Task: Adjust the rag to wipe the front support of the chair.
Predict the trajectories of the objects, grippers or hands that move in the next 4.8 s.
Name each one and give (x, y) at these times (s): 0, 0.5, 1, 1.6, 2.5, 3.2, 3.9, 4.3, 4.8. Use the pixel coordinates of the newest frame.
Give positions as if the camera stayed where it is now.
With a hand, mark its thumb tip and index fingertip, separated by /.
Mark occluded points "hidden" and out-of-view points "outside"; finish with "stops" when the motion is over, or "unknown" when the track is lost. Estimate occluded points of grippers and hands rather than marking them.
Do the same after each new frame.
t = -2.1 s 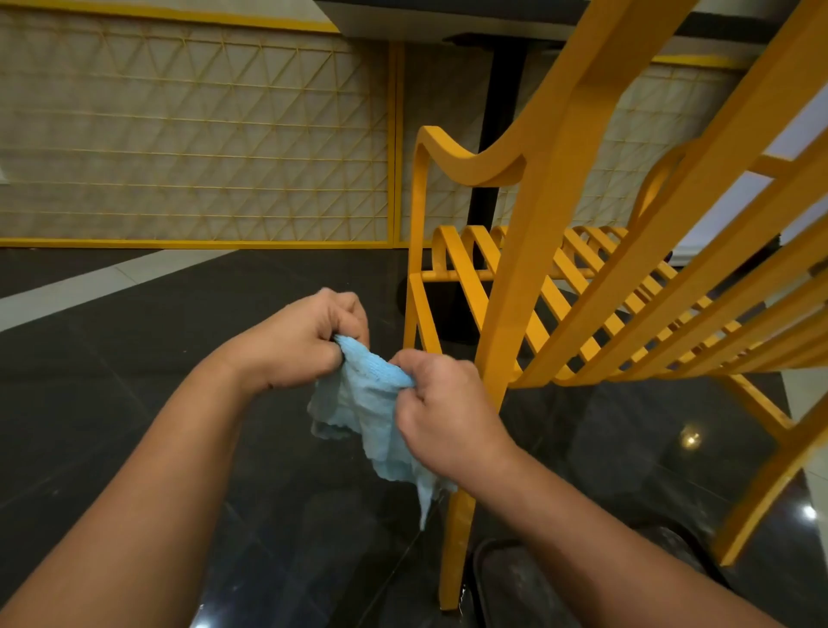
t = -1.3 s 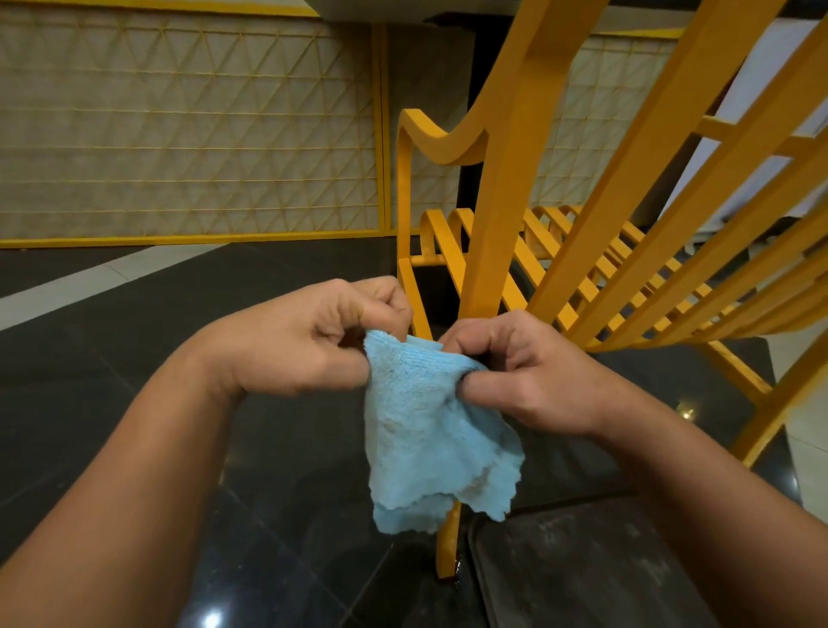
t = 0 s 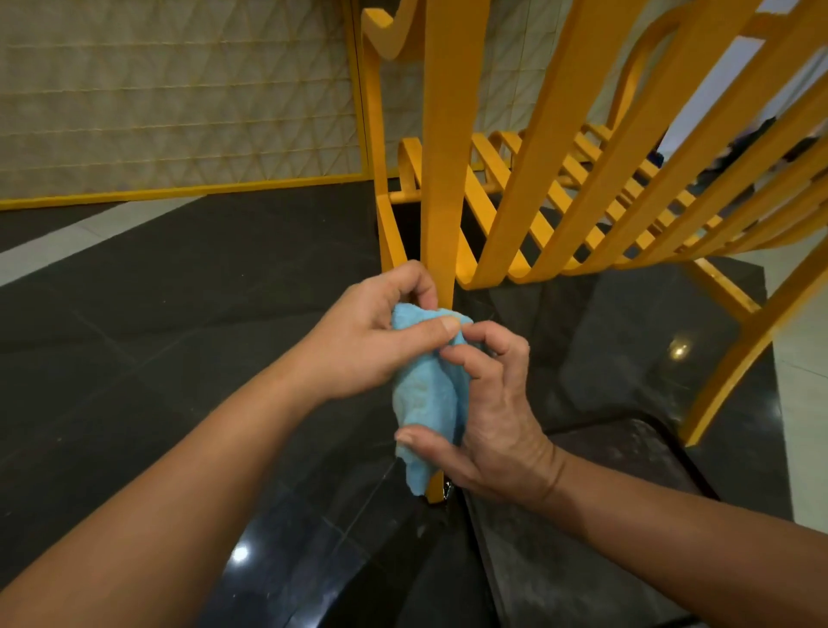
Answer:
light blue rag: (428, 388) (459, 386) (463, 391) (470, 408) (443, 389) (437, 397) (434, 408) (434, 407) (432, 416)
left hand: (462, 324)/(434, 320) (461, 306)/(449, 338) (453, 246)/(424, 210) (435, 222)/(434, 200) (437, 312)/(429, 291) (437, 313)/(433, 291) (442, 327)/(434, 301) stops
right hand: (401, 420)/(441, 340) (458, 404)/(472, 366) (477, 405)/(475, 384) (483, 422)/(480, 401) (436, 407)/(436, 376) (441, 418)/(435, 389) (445, 428)/(427, 404) (446, 422)/(429, 399) (445, 433)/(427, 410)

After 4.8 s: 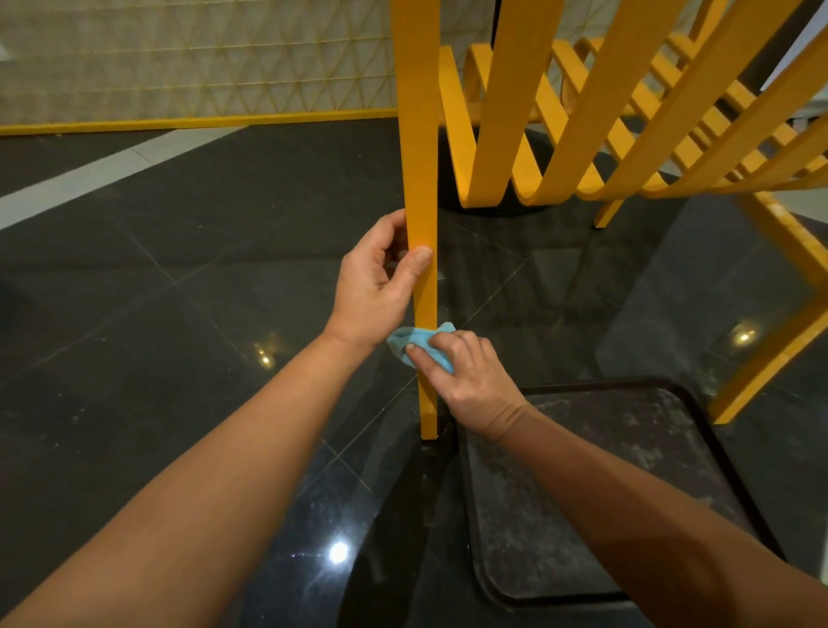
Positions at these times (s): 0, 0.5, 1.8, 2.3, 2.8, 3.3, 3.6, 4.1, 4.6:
light blue rag: (422, 346) (423, 355) (428, 375) (424, 373) (426, 374) (425, 377) (431, 376) stops
left hand: (425, 245)/(422, 219) (423, 249)/(415, 224) (426, 253)/(419, 226) (427, 255)/(417, 228) (425, 255)/(414, 229) (427, 257)/(414, 229) (426, 260)/(412, 230) (431, 266)/(414, 235) (430, 267)/(415, 236)
right hand: (434, 365)/(417, 339) (439, 386)/(416, 348) (431, 394)/(430, 367) (425, 386)/(422, 363) (425, 398)/(419, 373) (427, 410)/(420, 381) (432, 416)/(424, 391) (430, 421)/(420, 398) (436, 413)/(426, 394)

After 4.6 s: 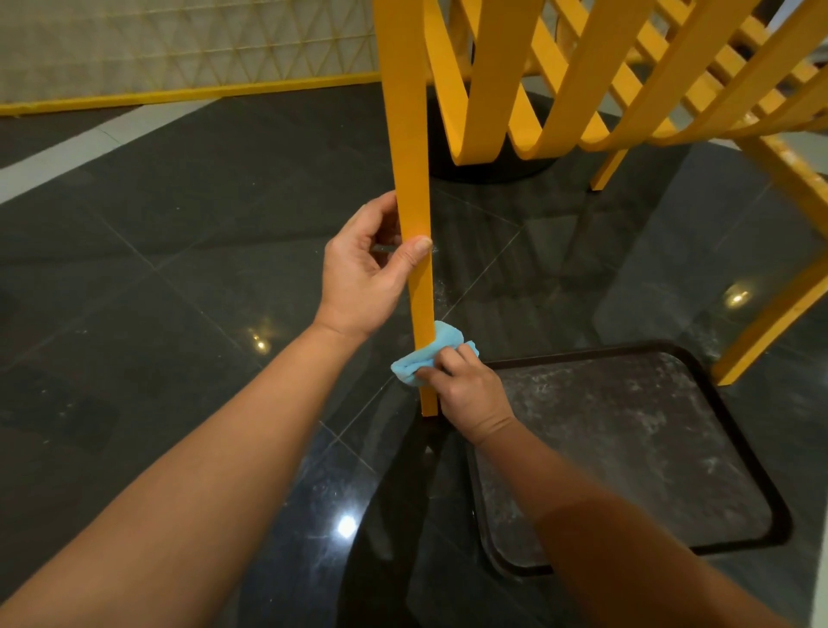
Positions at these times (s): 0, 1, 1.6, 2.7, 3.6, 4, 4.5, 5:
light blue rag: (430, 356) (429, 370) (431, 373) (447, 385) (449, 389) (460, 395) (467, 403) (465, 404)
right hand: (435, 389)/(425, 370) (433, 405)/(419, 386) (435, 413)/(426, 396) (438, 438)/(433, 420) (440, 445)/(432, 425) (445, 454)/(440, 434) (448, 446)/(433, 426) (447, 446)/(427, 424)

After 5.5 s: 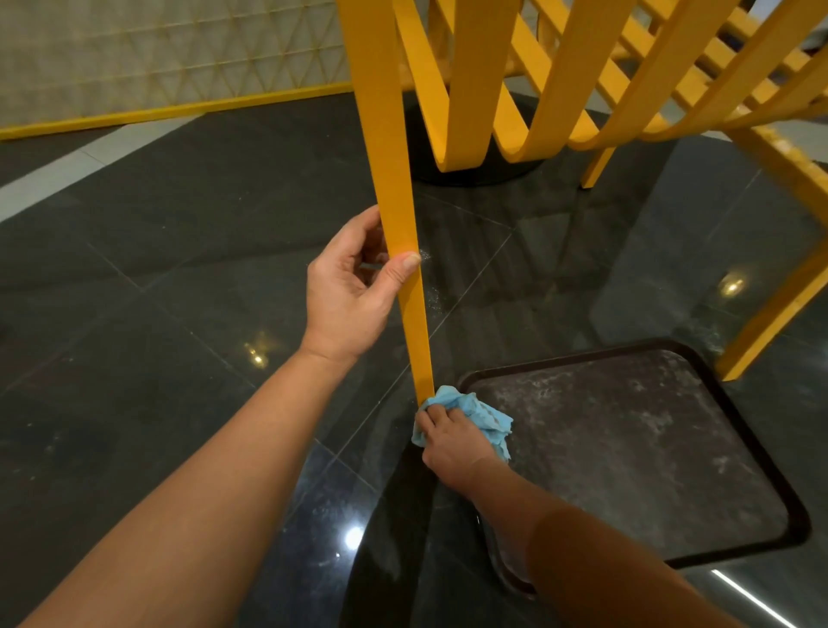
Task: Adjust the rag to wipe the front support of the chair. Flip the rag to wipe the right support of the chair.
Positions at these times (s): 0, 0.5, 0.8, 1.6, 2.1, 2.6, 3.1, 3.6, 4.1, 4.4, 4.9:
light blue rag: (467, 414) (473, 412) (450, 412) (550, 404) (599, 377) (675, 370) (769, 332) outside outside outside outside
left hand: (406, 252)/(384, 217) (410, 252)/(388, 216) (413, 255)/(396, 215) (470, 351)/(483, 315) (572, 353)/(572, 328) (694, 323)/(716, 306) (825, 312)/outside outside/(823, 289) outside/(797, 260) outside/(827, 235) outside
right hand: (449, 456)/(434, 435) (445, 447)/(433, 429) (447, 439)/(434, 424) (560, 380)/(524, 359) (642, 362)/(607, 331) (745, 344)/(685, 306) (810, 274)/(808, 278) outside outside outside outside

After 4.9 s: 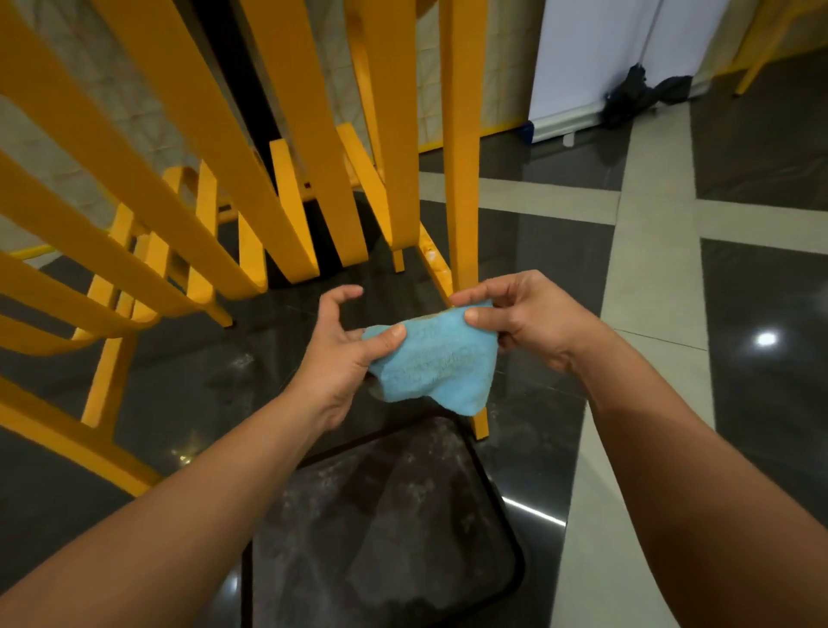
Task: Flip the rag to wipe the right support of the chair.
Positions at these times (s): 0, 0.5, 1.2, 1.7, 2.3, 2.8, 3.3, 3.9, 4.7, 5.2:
light blue rag: (437, 359) (441, 347) (448, 349) (497, 336) (518, 374) (516, 372) (481, 324) (464, 346) (459, 352) (456, 358)
left hand: (406, 330)/(371, 295) (417, 335)/(408, 321) (425, 296)/(420, 300) (459, 275)/(454, 306) (468, 285)/(442, 264) (470, 254)/(455, 230) (470, 257)/(465, 233) stops
right hand: (464, 318)/(451, 304) (464, 312)/(467, 312) (458, 341)/(441, 313) (503, 306)/(470, 293) (527, 346)/(504, 340) (517, 349)/(524, 345) (480, 311)/(478, 316) (469, 330)/(477, 320) (475, 337)/(477, 327) (475, 337)/(484, 329)

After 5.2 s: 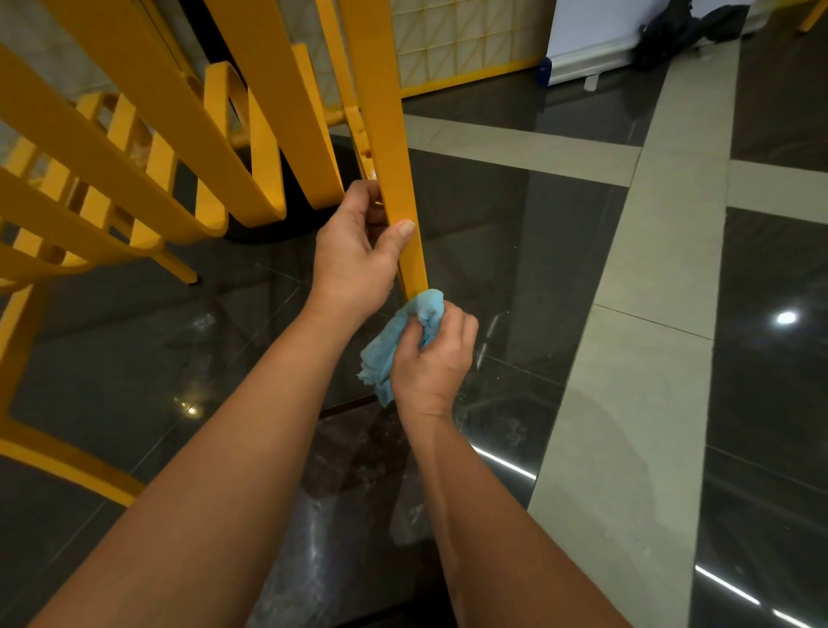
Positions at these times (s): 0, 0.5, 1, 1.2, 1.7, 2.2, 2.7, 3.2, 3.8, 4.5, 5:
light blue rag: (397, 342) (401, 350) (400, 358) (400, 365) (402, 372) (399, 367) (407, 384) (402, 388) (400, 392) (403, 396) (405, 405)
left hand: (408, 219)/(398, 190) (411, 227)/(391, 186) (411, 238)/(389, 190) (412, 240)/(390, 191) (411, 244)/(387, 194) (410, 247)/(388, 195) (411, 250)/(391, 202) (412, 250)/(391, 204) (411, 251)/(390, 205) (414, 256)/(390, 211) (418, 271)/(401, 241)
right hand: (420, 318)/(433, 309) (420, 331)/(433, 319) (422, 332)/(438, 325) (427, 342)/(444, 338) (432, 350)/(445, 345) (429, 345)/(444, 343) (427, 358)/(440, 349) (432, 362)/(441, 363) (432, 365)/(441, 365) (431, 368)/(438, 367) (438, 377)/(443, 377)

